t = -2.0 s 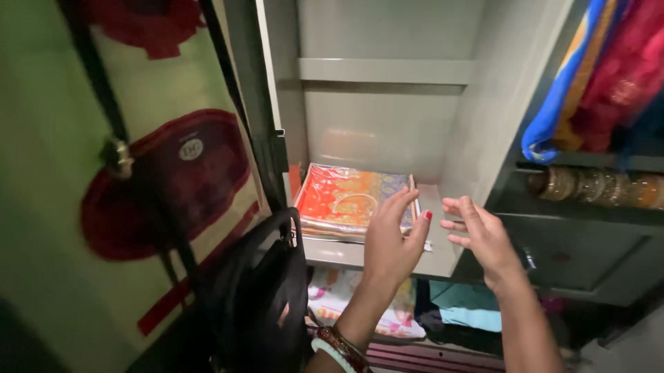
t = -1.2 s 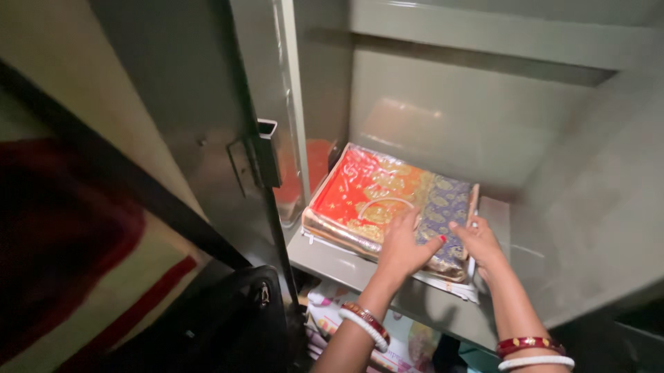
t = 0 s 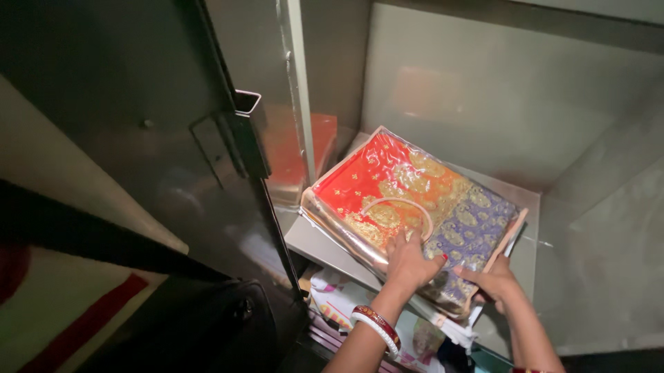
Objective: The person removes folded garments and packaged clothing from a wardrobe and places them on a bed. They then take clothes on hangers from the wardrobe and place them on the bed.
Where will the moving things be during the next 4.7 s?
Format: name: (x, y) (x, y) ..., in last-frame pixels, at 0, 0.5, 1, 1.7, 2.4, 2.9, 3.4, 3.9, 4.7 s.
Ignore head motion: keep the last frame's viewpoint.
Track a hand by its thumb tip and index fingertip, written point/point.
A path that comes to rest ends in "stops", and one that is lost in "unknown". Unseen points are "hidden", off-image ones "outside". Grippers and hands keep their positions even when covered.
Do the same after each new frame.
red, gold and purple saree in clear bag: (415, 212) (415, 223) (411, 225) (414, 233) (413, 238) (409, 254) (413, 261) (428, 238) (410, 243)
orange garment in white-edged clear bag: hidden hidden hidden hidden hidden hidden hidden (434, 345) (391, 358)
left hand: (445, 259)/(417, 222) (428, 264)/(399, 228) (435, 265)/(398, 224) (422, 272)/(397, 230) (395, 233)/(330, 224) (375, 255)/(327, 221) (361, 250)/(331, 209) (372, 218)/(352, 178) (365, 226)/(319, 215)
right hand: (455, 271)/(468, 262) (449, 222)/(476, 196) (442, 202)/(469, 174) (450, 218)/(487, 210) (453, 224)/(493, 214) (451, 245)/(500, 244) (459, 252)/(495, 273) (477, 239)/(507, 254) (455, 246)/(486, 258)

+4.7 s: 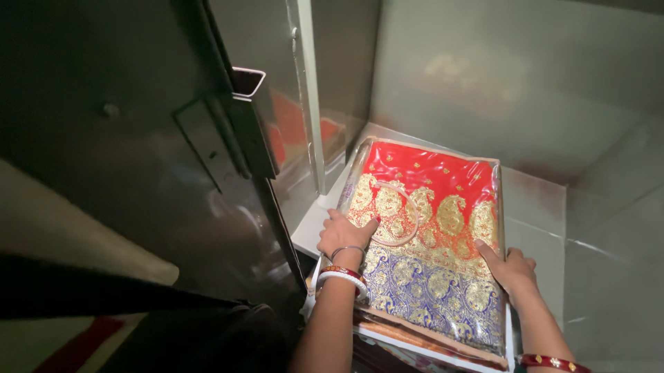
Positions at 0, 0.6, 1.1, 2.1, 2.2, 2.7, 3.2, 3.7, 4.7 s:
red, gold and purple saree in clear bag: (427, 240) (396, 284) (360, 354) hidden hidden hidden hidden hidden hidden
left hand: (380, 223)/(329, 212) (336, 269)/(293, 253) (279, 330)/(240, 317) outside outside unknown
right hand: (476, 243)/(509, 254) (452, 274)/(464, 285) (423, 314)/(436, 312) outside outside unknown

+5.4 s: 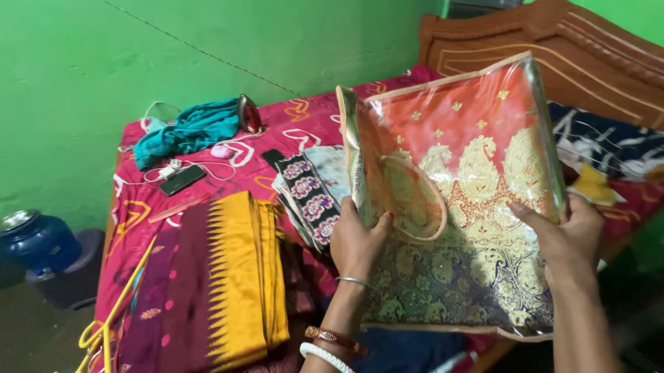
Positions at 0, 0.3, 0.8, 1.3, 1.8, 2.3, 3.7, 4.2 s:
red, gold and purple saree in clear bag: (456, 202) (397, 174) (356, 160) (351, 183) (343, 185) (343, 179) stops
left hand: (389, 214)/(356, 207) (348, 193)/(321, 191) (325, 174)/(305, 181) (320, 193)/(299, 200) (338, 190)/(313, 180) (351, 184)/(325, 172) (535, 213)/(543, 198) outside
right hand: (514, 206)/(535, 194) (444, 168)/(458, 158) (386, 146)/(394, 140) (376, 171)/(384, 169) (365, 180)/(377, 166) (365, 178)/(377, 163) (561, 209)/(547, 202) outside

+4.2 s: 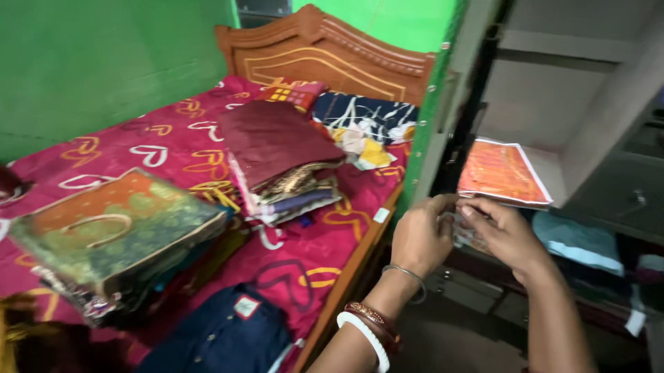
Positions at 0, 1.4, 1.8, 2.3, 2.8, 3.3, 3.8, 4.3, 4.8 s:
orange garment in white-edged clear bag: (500, 172) (500, 172) (500, 172) (489, 174) (487, 178) (496, 175) (522, 158) (577, 152) (624, 188)
left hand: (446, 219)/(455, 198) (542, 173)/(531, 157) (510, 179)/(486, 161) (478, 175)/(450, 166) (466, 176)/(439, 178) (471, 168)/(456, 165) (496, 152)/(483, 148) (539, 146)/(517, 145) (577, 175)/(551, 167)
right hand: (466, 212)/(457, 206) (551, 174)/(548, 175) (527, 169)/(534, 165) (511, 183)/(533, 174) (510, 184)/(532, 182) (521, 172)/(529, 175) (549, 154)/(559, 152) (625, 143)/(639, 140) outside

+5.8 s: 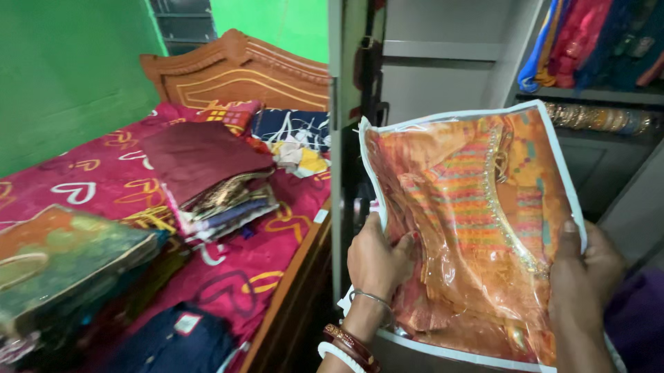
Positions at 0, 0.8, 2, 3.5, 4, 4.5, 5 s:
orange garment in white-edged clear bag: (472, 236) (268, 245) (71, 252) (86, 264) (74, 258) (70, 252) (70, 252)
left hand: (413, 236)/(382, 232) (143, 299)/(106, 297) outside (45, 283)/(0, 284) (66, 283)/(28, 274) (73, 280)/(39, 260) (106, 271)/(106, 252)
right hand: (567, 226)/(560, 222) (321, 231)/(320, 222) (83, 194)/(85, 196) (106, 254)/(109, 236) (100, 257)/(109, 247) (105, 237)/(105, 232) (183, 229)/(184, 222)

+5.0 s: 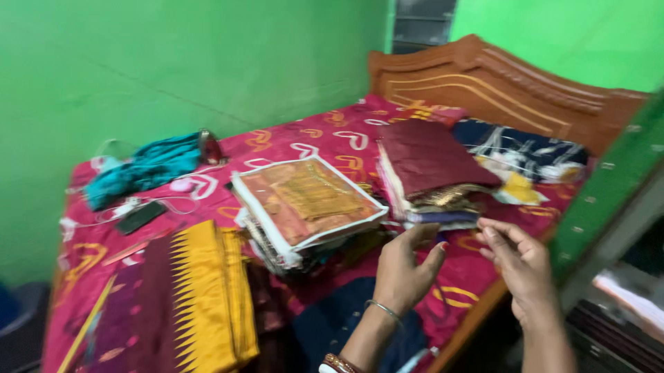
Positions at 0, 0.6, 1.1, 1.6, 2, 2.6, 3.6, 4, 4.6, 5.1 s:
left hand: (446, 246)/(435, 227) outside outside outside outside outside outside outside outside outside
right hand: (489, 231)/(481, 222) outside outside outside outside outside outside outside outside outside

